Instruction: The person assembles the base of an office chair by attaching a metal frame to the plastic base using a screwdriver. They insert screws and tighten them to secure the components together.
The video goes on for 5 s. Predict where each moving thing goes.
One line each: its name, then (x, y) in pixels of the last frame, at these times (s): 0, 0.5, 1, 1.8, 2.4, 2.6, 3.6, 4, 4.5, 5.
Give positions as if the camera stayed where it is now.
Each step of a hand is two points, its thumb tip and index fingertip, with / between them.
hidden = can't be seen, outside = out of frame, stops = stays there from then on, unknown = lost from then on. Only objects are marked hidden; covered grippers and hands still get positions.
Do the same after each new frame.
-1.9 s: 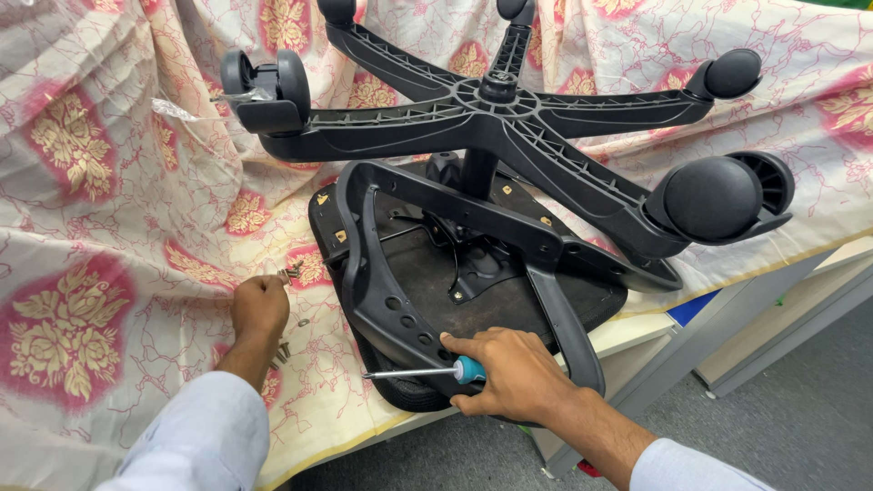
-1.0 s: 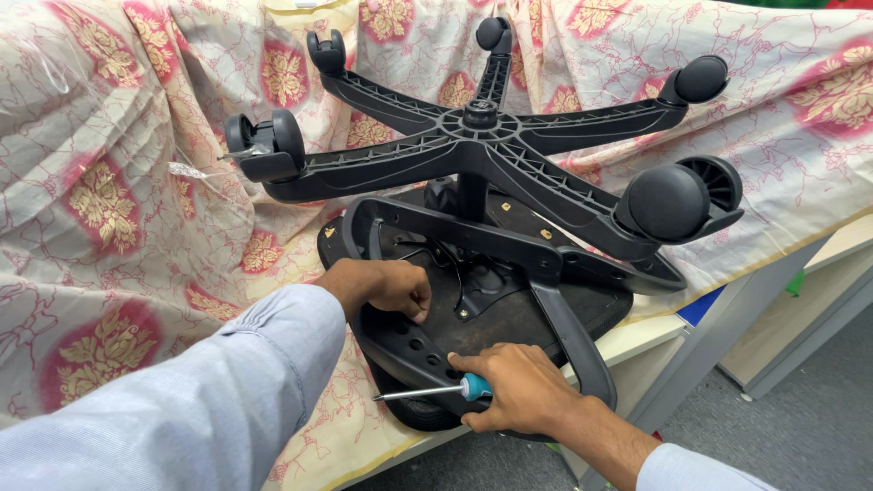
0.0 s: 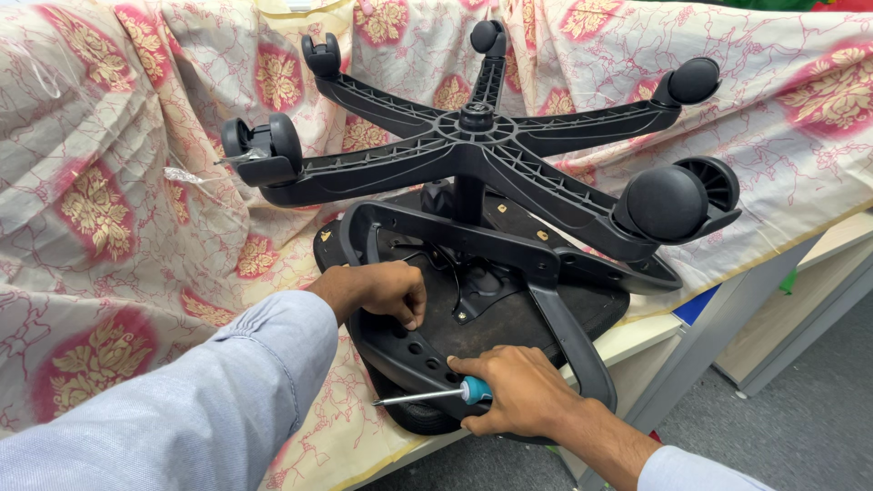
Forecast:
teal-handled screwdriver: (464, 390) (465, 391) (464, 392) (464, 394) (464, 391) (474, 357) (462, 280) (457, 287) stops
left hand: (411, 329)/(413, 327) (410, 326)/(410, 330) (413, 335)/(409, 329) (414, 337)/(415, 335) (413, 335)/(405, 339) (408, 337)/(404, 341) (406, 344)/(407, 347) stops
right hand: (472, 428)/(459, 365) (472, 426)/(459, 365) (475, 425)/(461, 365) (475, 425)/(459, 366) (466, 425)/(456, 361) (457, 381)/(466, 364) (474, 275)/(486, 235) (475, 292)/(487, 252) (469, 289)/(482, 247) (465, 291)/(477, 250)

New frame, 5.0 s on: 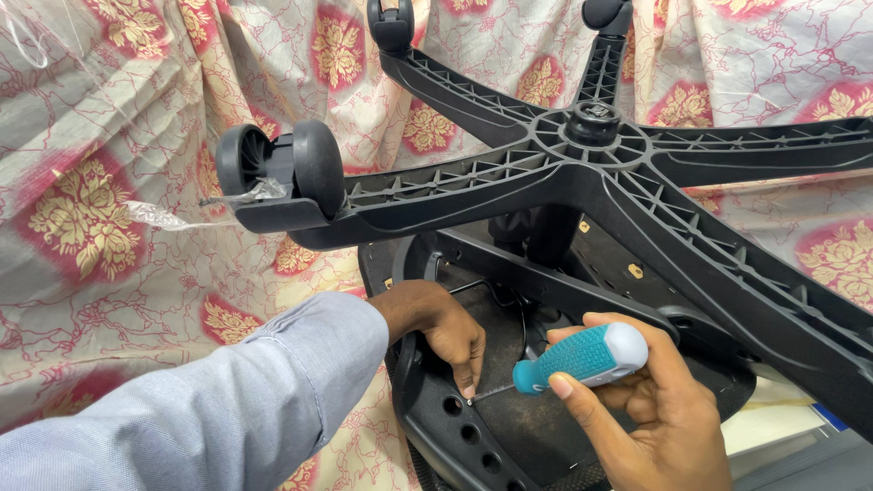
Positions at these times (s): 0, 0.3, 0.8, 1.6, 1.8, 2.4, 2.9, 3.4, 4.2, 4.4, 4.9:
teal-handled screwdriver: (544, 372) (539, 373) (527, 368) (459, 342) (455, 351) (479, 342) (489, 346) (482, 354) (476, 349) (479, 339) (481, 355)
left hand: (467, 397)/(467, 395) (468, 398)/(468, 396) (467, 398)/(473, 400) (488, 383)/(506, 369) (493, 376)/(518, 352) (469, 404)/(476, 401) (470, 400)/(477, 394) (470, 401)/(481, 370) (469, 399)/(476, 363) (468, 396)/(478, 387) (467, 403)/(473, 402)
right hand: (566, 383)/(588, 323) (558, 385)/(581, 323) (543, 378)/(562, 313) (456, 339)/(423, 261) (451, 340)/(416, 279) (496, 289)/(478, 254) (493, 302)/(483, 268) (490, 329)/(467, 280) (488, 309)/(467, 274) (527, 289)/(481, 262) (524, 300)/(488, 260)

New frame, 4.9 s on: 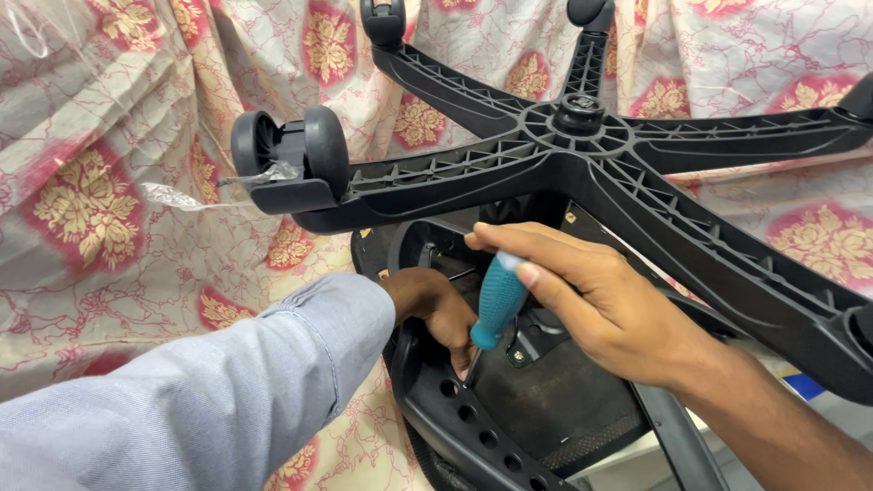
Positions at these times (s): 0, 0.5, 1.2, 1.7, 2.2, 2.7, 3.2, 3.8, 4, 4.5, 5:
teal-handled screwdriver: (488, 327) (481, 350) (453, 386) (435, 381) (449, 373) (451, 364) (483, 349) (544, 371) (559, 382) (583, 386) (623, 389)
left hand: (466, 385)/(471, 386) (466, 384)/(471, 387) (463, 391)/(455, 397) (461, 384)/(468, 384) (462, 382)/(462, 388) (462, 383)/(465, 389) (462, 385)/(465, 390) (440, 389)/(467, 399) (452, 393)/(472, 392) (459, 397)/(465, 396) (455, 384)/(460, 387)
right hand: (526, 277)/(493, 243) (499, 341)/(482, 258) (473, 381)/(467, 295) (463, 348)/(438, 283) (441, 345)/(443, 308) (452, 333)/(443, 291) (483, 319)/(502, 298) (582, 350)/(590, 315) (610, 365)/(617, 337) (647, 381)/(650, 372) (603, 341)/(612, 312)

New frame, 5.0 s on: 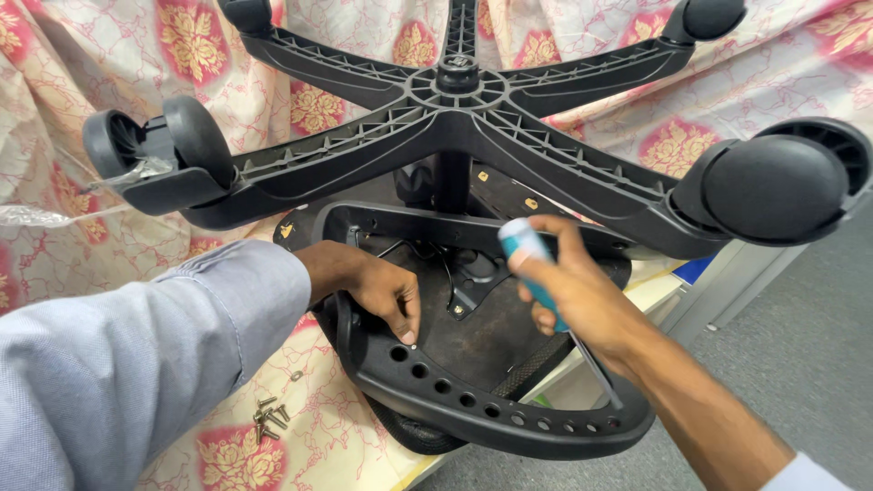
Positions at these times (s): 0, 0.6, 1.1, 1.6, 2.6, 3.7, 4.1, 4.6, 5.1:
teal-handled screwdriver: (552, 308) (480, 364) (494, 349) (490, 350) (508, 304) (429, 274) (428, 278) (406, 282) (407, 282)
right hand: (526, 270)/(532, 244) (471, 386)/(460, 337) (505, 378)/(489, 332) (498, 366)/(482, 331) (489, 306)/(488, 311) (427, 279)/(460, 178) (427, 283)/(455, 186) (406, 290)/(408, 204) (423, 230)/(407, 211)

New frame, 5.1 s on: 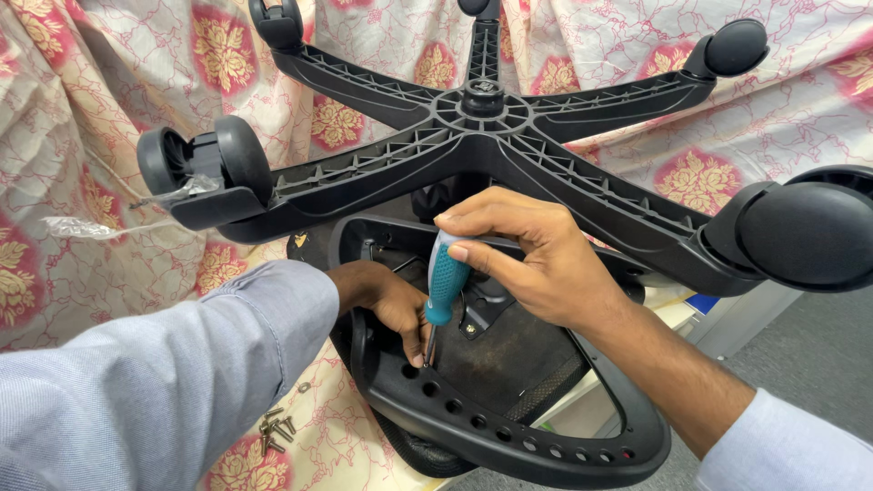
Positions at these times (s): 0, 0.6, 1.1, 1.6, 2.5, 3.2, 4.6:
teal-handled screwdriver: (439, 303) (425, 317) (428, 315) (434, 309) (438, 308) (429, 310) (434, 318)
right hand: (458, 252)/(443, 232) (410, 282)/(399, 251) (419, 275)/(404, 245) (446, 248)/(410, 221) (457, 254)/(419, 213) (417, 261)/(404, 244) (419, 288)/(414, 242)

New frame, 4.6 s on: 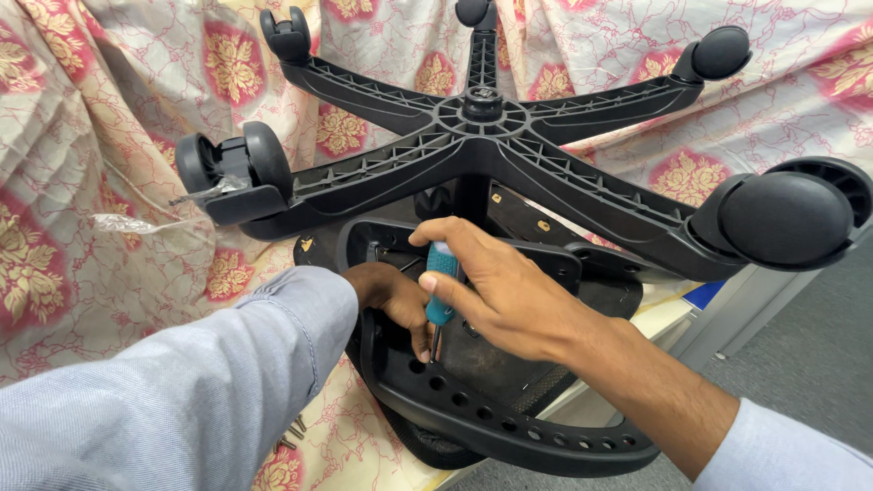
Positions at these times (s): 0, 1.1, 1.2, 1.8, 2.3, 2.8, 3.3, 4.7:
teal-handled screwdriver: (439, 307) (444, 316) (439, 306) (429, 303) (439, 314) (443, 291) (435, 307) (490, 310)
black plastic armrest frame with holes: (487, 344) (491, 350) (490, 348) (489, 341) (495, 353) (496, 349) (493, 350) (500, 356)
left hand: (425, 365)/(438, 360) (423, 365)/(433, 357) (422, 366)/(435, 353) (425, 363)/(438, 357) (428, 364)/(437, 351) (427, 361)/(437, 353) (426, 365)/(441, 359) (343, 253)/(347, 241)
right hand: (425, 279)/(420, 237) (423, 284)/(470, 256) (413, 271)/(438, 232) (430, 291)/(434, 247) (419, 292)/(462, 257) (424, 256)/(438, 212) (429, 276)/(419, 241) (522, 313)/(538, 310)

